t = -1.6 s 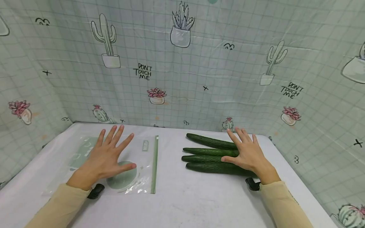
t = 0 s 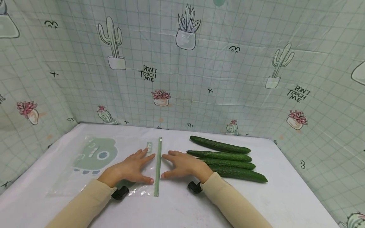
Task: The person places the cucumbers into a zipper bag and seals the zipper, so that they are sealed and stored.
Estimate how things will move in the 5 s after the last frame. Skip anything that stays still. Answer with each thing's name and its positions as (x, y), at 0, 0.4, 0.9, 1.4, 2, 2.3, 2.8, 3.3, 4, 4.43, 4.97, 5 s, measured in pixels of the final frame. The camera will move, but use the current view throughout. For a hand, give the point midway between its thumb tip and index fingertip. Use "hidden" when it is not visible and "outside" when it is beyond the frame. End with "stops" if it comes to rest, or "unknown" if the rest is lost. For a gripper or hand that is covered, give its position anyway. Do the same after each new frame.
left hand: (157, 166) (156, 167) (155, 168) (154, 164) (155, 164) (154, 162) (156, 162) (156, 161) (152, 150) (152, 149) (154, 152) (154, 152)

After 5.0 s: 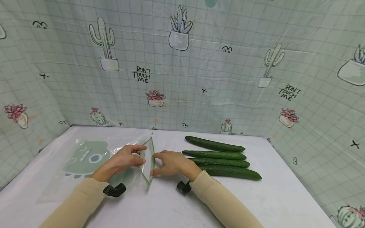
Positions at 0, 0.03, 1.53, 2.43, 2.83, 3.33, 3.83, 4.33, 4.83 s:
dark green cucumber: (224, 171) (224, 171) (224, 171) (222, 172) (213, 173) (186, 168) (179, 172) (162, 174) (157, 173)
right hand: (154, 163) (153, 163) (217, 169) (221, 172) (211, 172) (187, 168) (179, 172) (166, 174) (168, 174)

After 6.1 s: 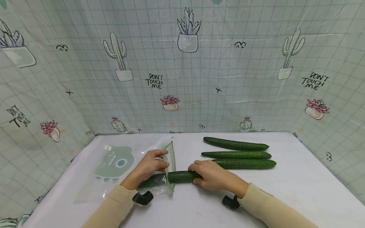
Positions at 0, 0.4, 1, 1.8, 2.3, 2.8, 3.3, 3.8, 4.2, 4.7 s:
dark green cucumber: (173, 177) (151, 178) (152, 179) (141, 178) (138, 179) (132, 181) (127, 182) stops
right hand: (192, 175) (179, 175) (184, 175) (173, 173) (176, 175) (171, 176) (172, 177) (173, 174) (199, 168) (237, 160)

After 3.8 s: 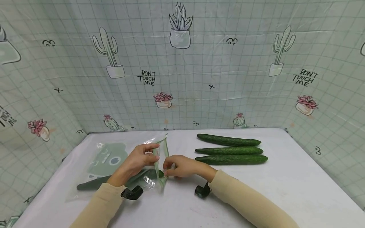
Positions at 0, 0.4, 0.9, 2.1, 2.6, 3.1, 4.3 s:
dark green cucumber: (231, 160) (231, 160) (231, 160) (229, 162) (211, 162) (197, 162) (169, 164)
right hand: (167, 172) (192, 164) (230, 156) (236, 160) (219, 161) (202, 161) (181, 162)

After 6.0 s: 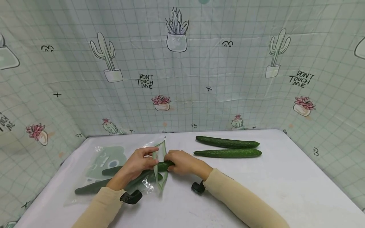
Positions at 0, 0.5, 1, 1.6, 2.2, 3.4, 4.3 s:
dark green cucumber: (140, 168) (139, 169) (135, 169) (126, 171) (124, 171) stops
right hand: (169, 166) (173, 165) (170, 166) (163, 167) (161, 167) (203, 158) (231, 154)

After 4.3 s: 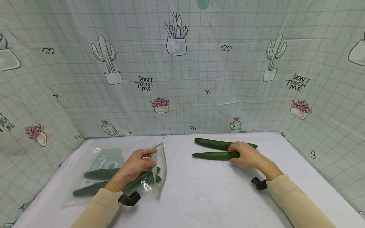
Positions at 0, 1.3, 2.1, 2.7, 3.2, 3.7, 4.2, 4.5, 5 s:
green tapered cucumber: (225, 156) (222, 157) (188, 159) (162, 162) (161, 162) (161, 163) (157, 163) (148, 163) (140, 164)
right hand: (230, 156) (229, 156) (192, 159) (172, 161) (182, 161) (189, 160) (183, 159) (175, 159) (170, 162)

